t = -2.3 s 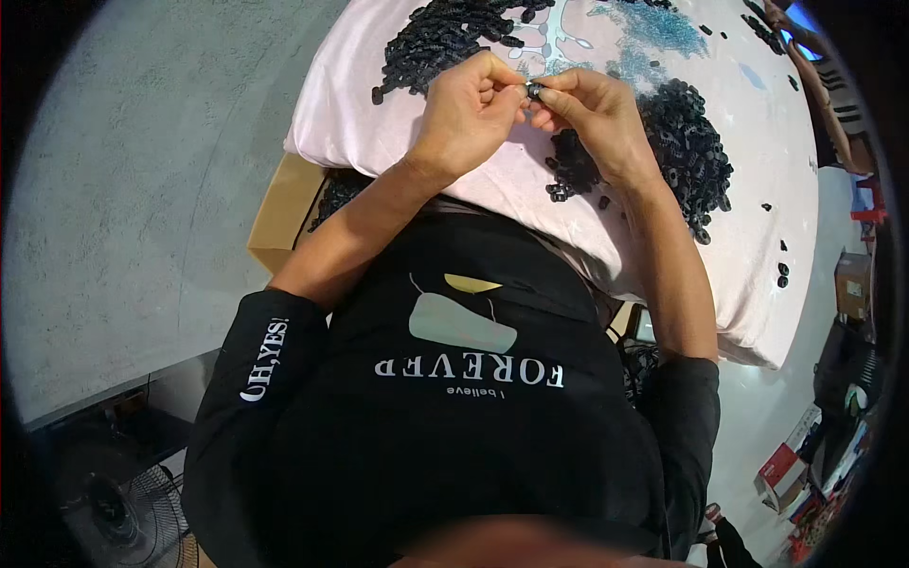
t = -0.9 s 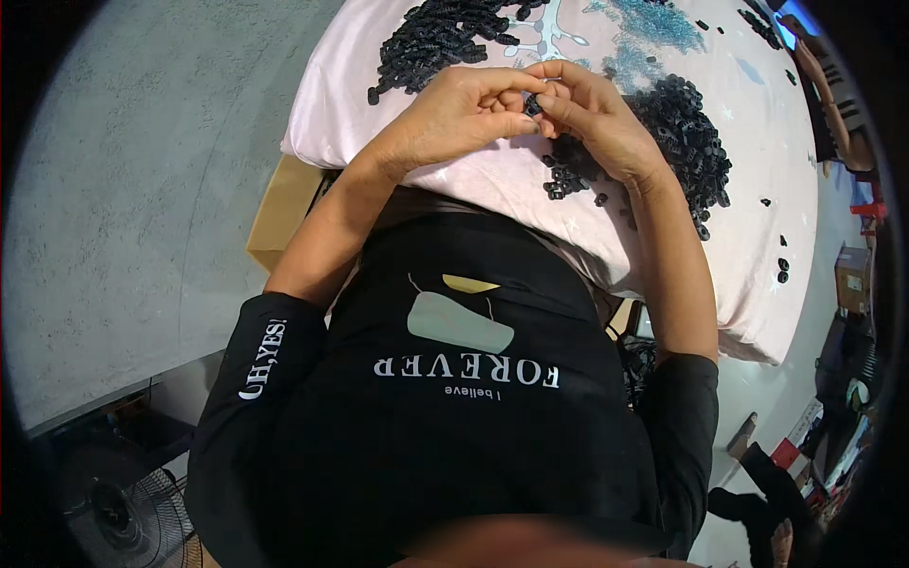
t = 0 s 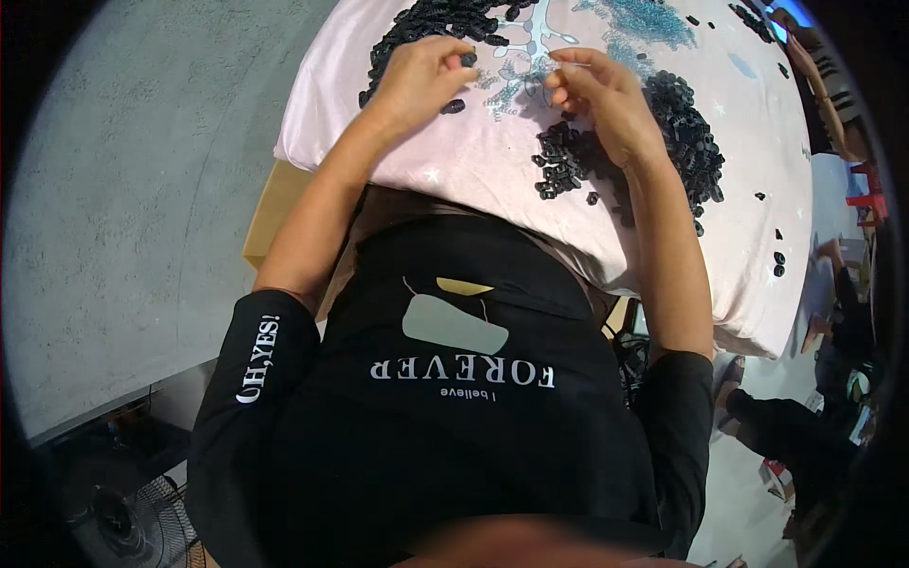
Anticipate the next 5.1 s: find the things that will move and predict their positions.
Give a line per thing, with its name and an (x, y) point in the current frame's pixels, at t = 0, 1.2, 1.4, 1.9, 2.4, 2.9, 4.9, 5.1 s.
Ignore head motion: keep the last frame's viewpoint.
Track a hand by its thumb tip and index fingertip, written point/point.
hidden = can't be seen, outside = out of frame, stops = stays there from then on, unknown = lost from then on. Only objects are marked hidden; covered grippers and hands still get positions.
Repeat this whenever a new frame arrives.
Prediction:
black oval plastic shell: hidden hidden hidden hidden (579, 114) (543, 83) (537, 99) (538, 99)
left hand: (473, 75)/(470, 52) (575, 109)/(577, 106) (563, 105)/(565, 103) (591, 125)/(593, 120) (574, 121)/(567, 107) (525, 89)/(524, 82) (521, 101)/(522, 94) (526, 103)/(526, 96)
right hand: (563, 68)/(550, 58) (630, 46)/(621, 33) (629, 45)/(620, 33) (626, 46)/(618, 32) (608, 48)/(592, 41) (551, 81)/(542, 81) (544, 93)/(532, 96) (543, 94)/(530, 96)

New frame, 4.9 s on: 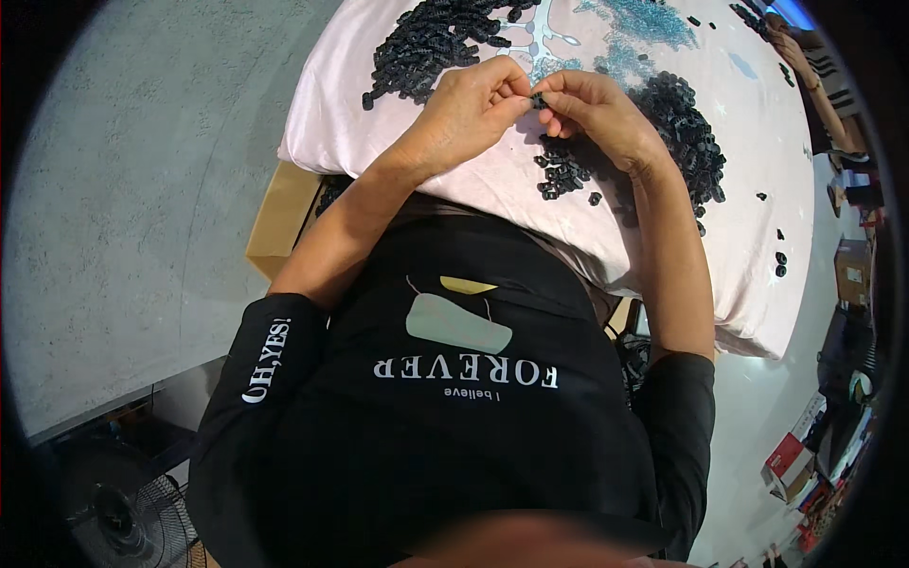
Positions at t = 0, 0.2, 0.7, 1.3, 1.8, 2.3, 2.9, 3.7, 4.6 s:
black oval plastic shell: (538, 101) (540, 102) (556, 75) (551, 79) (542, 86) (539, 87) (536, 93) (535, 91) (532, 99)
left hand: (523, 104)/(523, 96) (528, 105)/(527, 98) (535, 144)/(534, 139) (529, 162)/(536, 153) (519, 88)/(530, 79) (521, 83)/(532, 75) (520, 93)/(526, 85) (520, 97)/(523, 88) (518, 105)/(518, 97)
right hand: (545, 95)/(534, 98) (544, 96)/(532, 98) (565, 72)/(550, 71) (561, 76)/(548, 73) (551, 83)/(540, 83) (549, 83)/(539, 85) (545, 86)/(536, 89) (545, 85)/(537, 89) (539, 92)/(527, 95)

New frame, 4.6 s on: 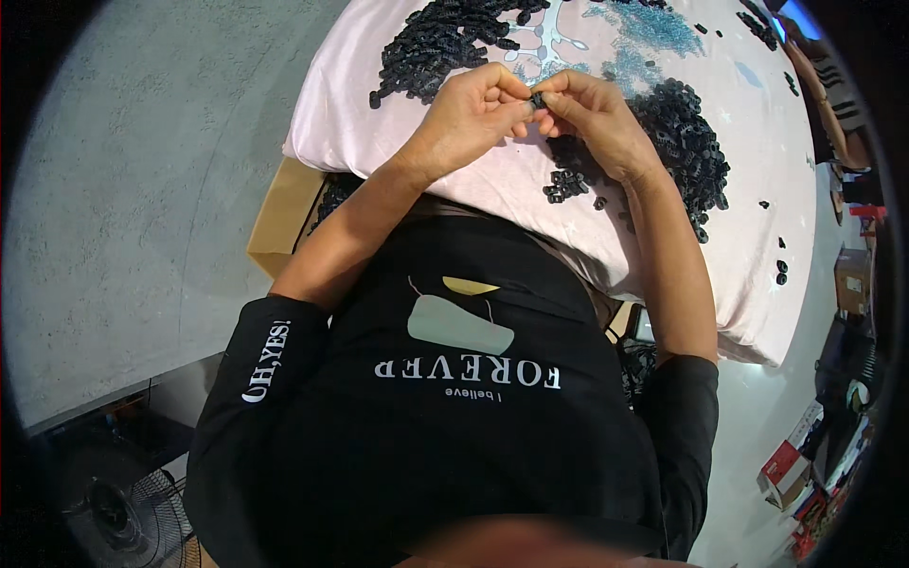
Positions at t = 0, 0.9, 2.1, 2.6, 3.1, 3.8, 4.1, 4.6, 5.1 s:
black oval plastic shell: hidden hidden hidden hidden hidden hidden hidden (570, 117) (557, 91)
left hand: (524, 107)/(525, 99) (536, 129)/(545, 108) (553, 111)/(557, 106) (588, 125)/(595, 119) (611, 157)/(619, 141) (595, 144)/(597, 134) (606, 149)/(611, 134) (567, 126)/(569, 115) (550, 97)/(550, 104)
right hand: (546, 94)/(534, 97) (541, 104)/(527, 90) (627, 56)/(616, 43) (664, 53)/(655, 39) (654, 50)/(646, 38) (630, 52)/(621, 41) (632, 51)/(624, 40) (601, 61)/(589, 60) (559, 101)/(555, 90)

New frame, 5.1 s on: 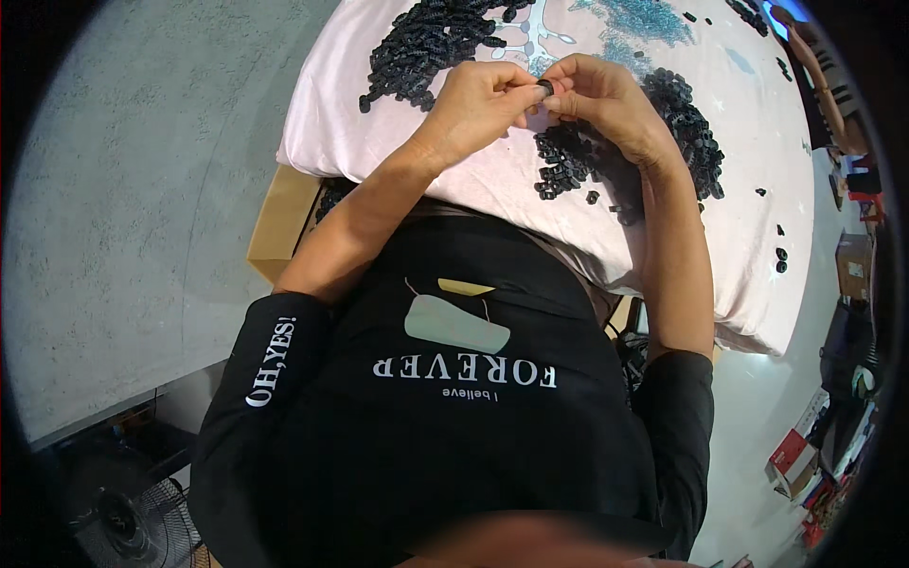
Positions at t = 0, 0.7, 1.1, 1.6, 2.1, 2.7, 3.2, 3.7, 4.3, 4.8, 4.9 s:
black oval plastic shell: (545, 88) (562, 64) (550, 79) (542, 87) (539, 91) (551, 76) (550, 74) (541, 88) (535, 94) stops
left hand: (539, 94)/(540, 101) (505, 110)/(508, 108) (506, 115)/(506, 111) (523, 91)/(524, 88) (527, 93)/(528, 90) (534, 121)/(535, 120) (539, 173)/(541, 163) (522, 127)/(520, 117) (517, 95)/(524, 85) (515, 101)/(519, 94) (515, 101)/(518, 95)
right hand: (547, 97)/(544, 87) (565, 68)/(557, 62) (557, 81)/(543, 74) (550, 86)/(538, 82) (547, 88)/(538, 88) (559, 77)/(550, 75) (560, 72)/(552, 72) (550, 86)/(542, 86) (544, 90)/(536, 91) (538, 96)/(535, 98) (537, 96)/(533, 98)

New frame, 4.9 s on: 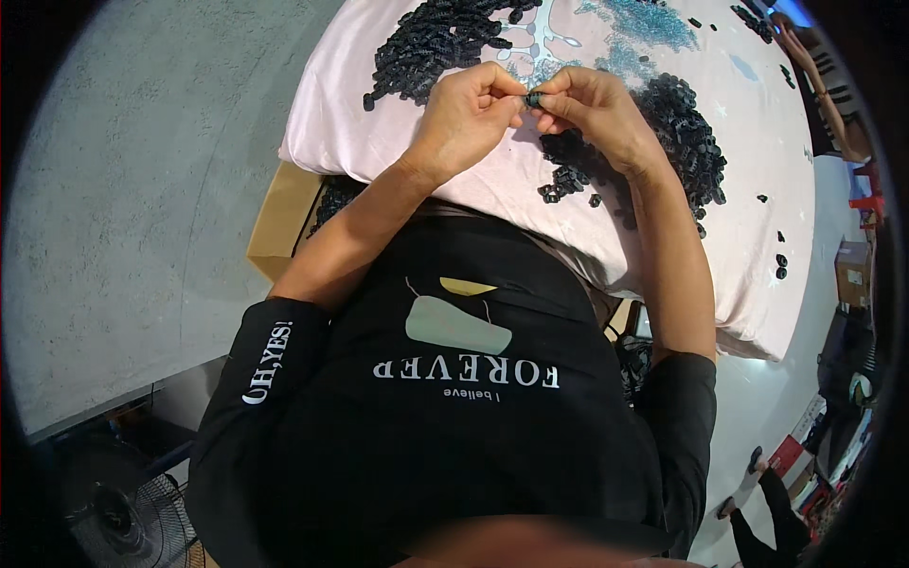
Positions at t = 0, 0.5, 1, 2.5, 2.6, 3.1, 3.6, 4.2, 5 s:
black oval plastic shell: (534, 99) (535, 92) (534, 91) (530, 117) (528, 113) hidden hidden hidden hidden
black oval plastic shell: hidden hidden hidden hidden hidden hidden (572, 138) (539, 96) (566, 68)
left hand: (519, 102)/(523, 96) (518, 97)/(521, 91) (519, 97)/(521, 91) (535, 136)/(541, 108) (531, 128)/(535, 102) (460, 60)/(463, 43) (571, 140)/(577, 129) (529, 101)/(534, 93) (449, 79)/(452, 72)
right hand: (542, 98)/(537, 100) (542, 91)/(533, 92) (545, 88)/(534, 87) (535, 118)/(519, 85) (539, 112)/(525, 84) (620, 53)/(608, 41) (630, 50)/(618, 37) (548, 92)/(544, 94) (575, 66)/(565, 61)

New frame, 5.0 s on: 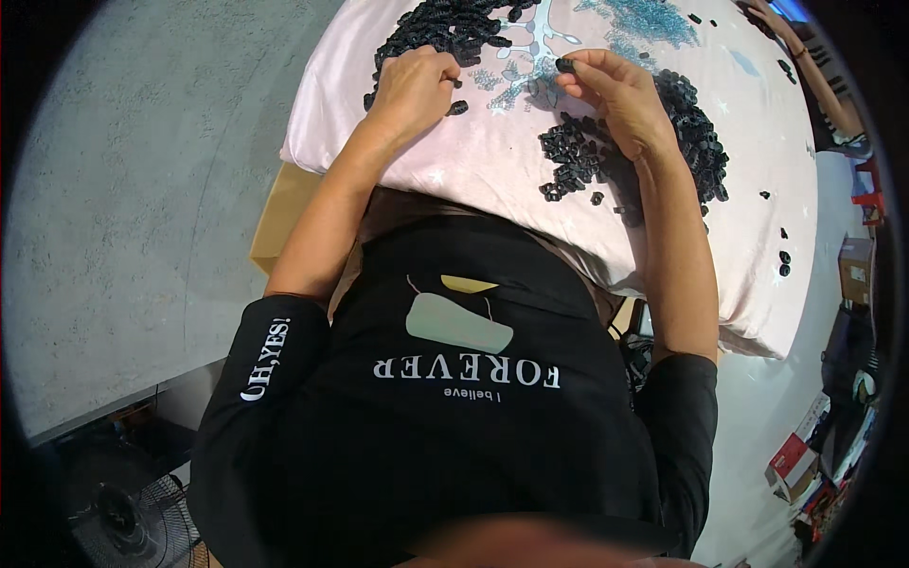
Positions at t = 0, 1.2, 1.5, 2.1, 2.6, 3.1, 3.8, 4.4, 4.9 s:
black oval plastic shell: (565, 65) (558, 72) (559, 73) (553, 80) (547, 87) (563, 67) (559, 69) (552, 79) (550, 79)
left hand: (448, 79)/(451, 72) (469, 72)/(471, 72) (479, 66)/(481, 60) (522, 83)/(523, 75) (528, 88)/(531, 82) (543, 133)/(546, 127) (534, 136)/(541, 131) (518, 116)/(513, 113) (525, 141)/(521, 128)
right hand: (574, 63)/(564, 59) (567, 71)/(558, 65) (570, 68)/(558, 65) (563, 74)/(550, 68) (554, 82)/(542, 81) (573, 66)/(562, 62) (567, 70)/(558, 64) (561, 75)/(550, 72) (560, 76)/(549, 73)

